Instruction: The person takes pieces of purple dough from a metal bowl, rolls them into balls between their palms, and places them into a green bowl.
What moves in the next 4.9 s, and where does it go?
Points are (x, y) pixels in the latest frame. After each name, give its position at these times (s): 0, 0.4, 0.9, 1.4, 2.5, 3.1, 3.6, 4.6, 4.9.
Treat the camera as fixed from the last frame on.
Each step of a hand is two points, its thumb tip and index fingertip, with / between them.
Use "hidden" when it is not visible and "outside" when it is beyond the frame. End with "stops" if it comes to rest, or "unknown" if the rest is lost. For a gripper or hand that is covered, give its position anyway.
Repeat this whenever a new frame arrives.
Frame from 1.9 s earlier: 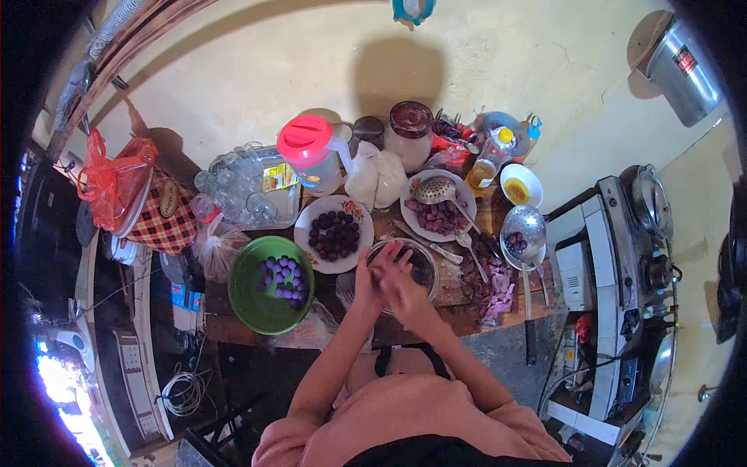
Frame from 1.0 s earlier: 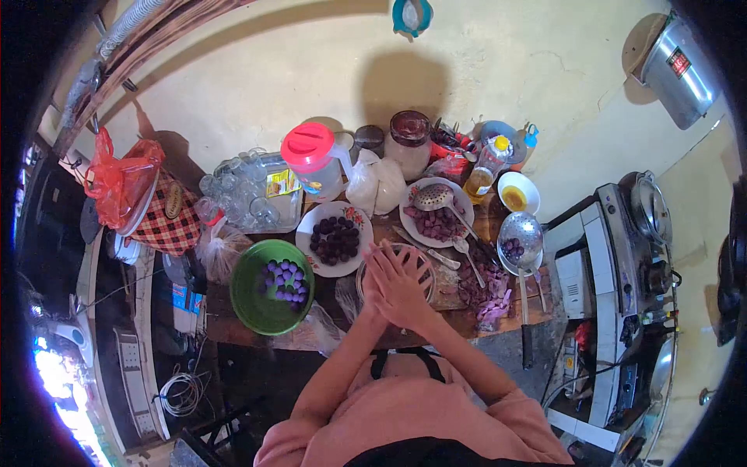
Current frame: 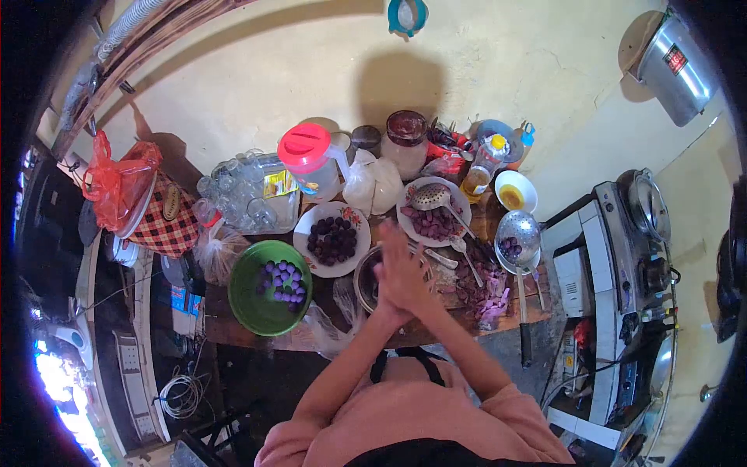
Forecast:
left hand: (376, 260)/(409, 240) (362, 261)/(394, 242) (372, 264)/(400, 243) (369, 262)/(402, 240) (369, 251)/(407, 233) (356, 245)/(388, 228) (358, 255)/(394, 237) (359, 264)/(391, 240) (354, 254)/(384, 236)

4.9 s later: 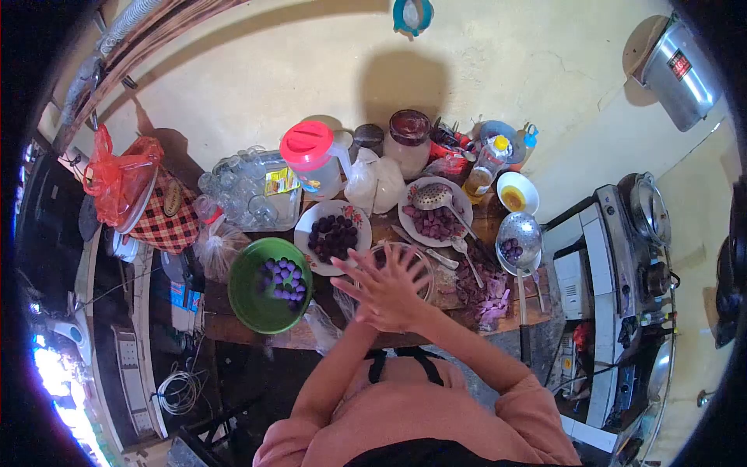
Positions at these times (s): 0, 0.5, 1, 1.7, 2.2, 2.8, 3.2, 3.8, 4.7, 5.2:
left hand: (355, 253)/(386, 235) (371, 253)/(407, 229) (384, 283)/(401, 241) (386, 252)/(424, 243) (388, 283)/(415, 250) (391, 253)/(433, 247) (388, 249)/(419, 245) (390, 262)/(435, 255) (251, 304)/(264, 297) (228, 319)/(230, 311)
right hand: (355, 310)/(342, 268) (368, 292)/(360, 246) (370, 286)/(364, 239) (369, 294)/(358, 248) (377, 298)/(372, 245) (379, 296)/(378, 241) (463, 235)/(424, 204) (369, 272)/(368, 230) (397, 276)/(403, 255) (398, 291)/(407, 265)

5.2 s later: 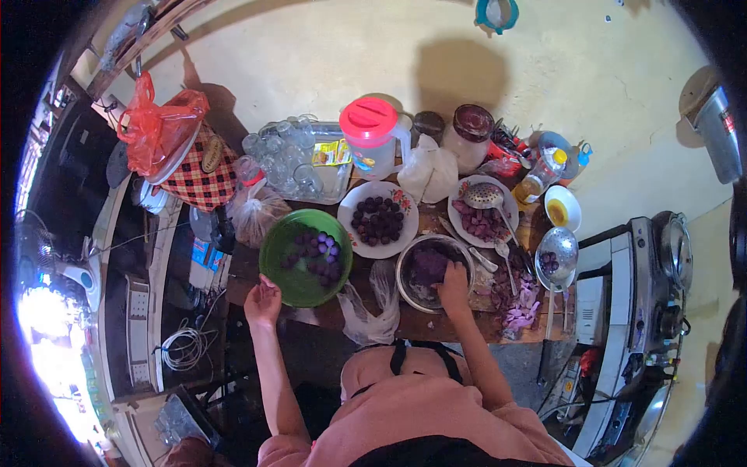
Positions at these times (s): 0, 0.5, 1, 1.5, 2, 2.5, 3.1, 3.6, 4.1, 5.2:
left hand: (255, 286)/(259, 278) (249, 285)/(251, 277) (306, 277)/(293, 252) (313, 265)/(295, 241) (314, 264)/(310, 236) (317, 272)/(317, 244) (327, 268)/(333, 243) (326, 283)/(335, 263) (318, 287)/(320, 264) (331, 269)/(324, 237)
right hand: (436, 285)/(450, 260) (446, 282)/(449, 277) (452, 282)/(450, 279) (450, 280)/(448, 281) (450, 278)/(450, 280) (450, 280)/(450, 279) (452, 282)/(452, 280) (452, 279)/(452, 280) (454, 281)/(452, 279) (452, 267)/(462, 247)

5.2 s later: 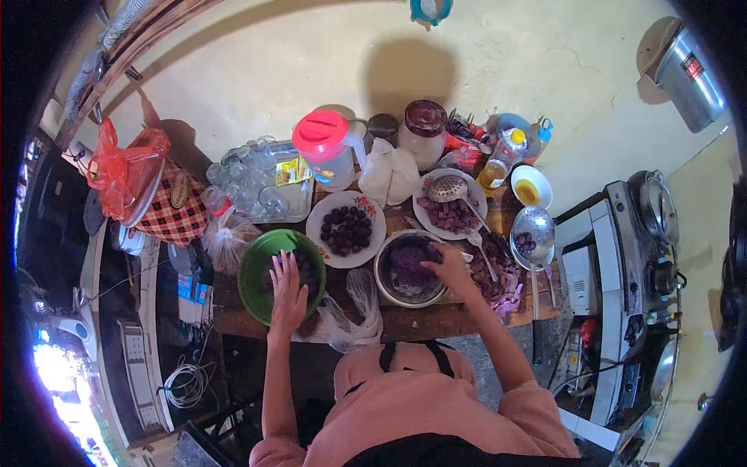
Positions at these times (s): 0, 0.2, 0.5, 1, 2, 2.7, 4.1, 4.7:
purple dough ball: hidden hidden (428, 262) (408, 272) hidden (399, 269) hidden hidden
left hand: (304, 286)/(292, 255) (307, 290)/(293, 259) (308, 291)/(293, 259) (393, 242)/(417, 242) (368, 246)/(389, 242) (382, 239)/(407, 233) (399, 254)/(416, 237) (396, 237)/(422, 217)
right hand: (425, 264)/(432, 243) (418, 268)/(421, 248) (429, 265)/(427, 248) (410, 275)/(407, 267) (414, 258)/(415, 251) (413, 263)/(412, 248) (392, 263)/(400, 227) (398, 271)/(401, 229)

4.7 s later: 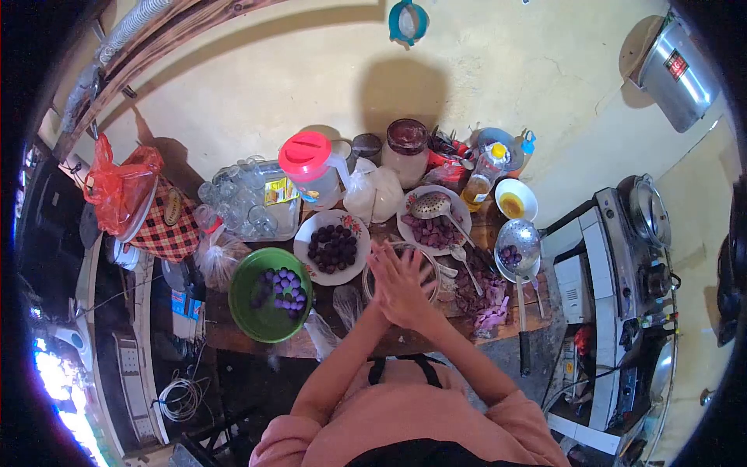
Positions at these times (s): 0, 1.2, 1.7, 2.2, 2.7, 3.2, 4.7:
left hand: (375, 256)/(401, 235) (378, 258)/(414, 244) (373, 261)/(405, 241) (378, 256)/(414, 239) (368, 254)/(394, 235) (390, 259)/(426, 249) (372, 265)/(400, 255)
right hand: (379, 288)/(380, 248) (396, 260)/(391, 228) (374, 271)/(382, 235) (366, 283)/(366, 241) (385, 282)/(380, 252) (379, 268)/(395, 239) (363, 296)/(355, 260)

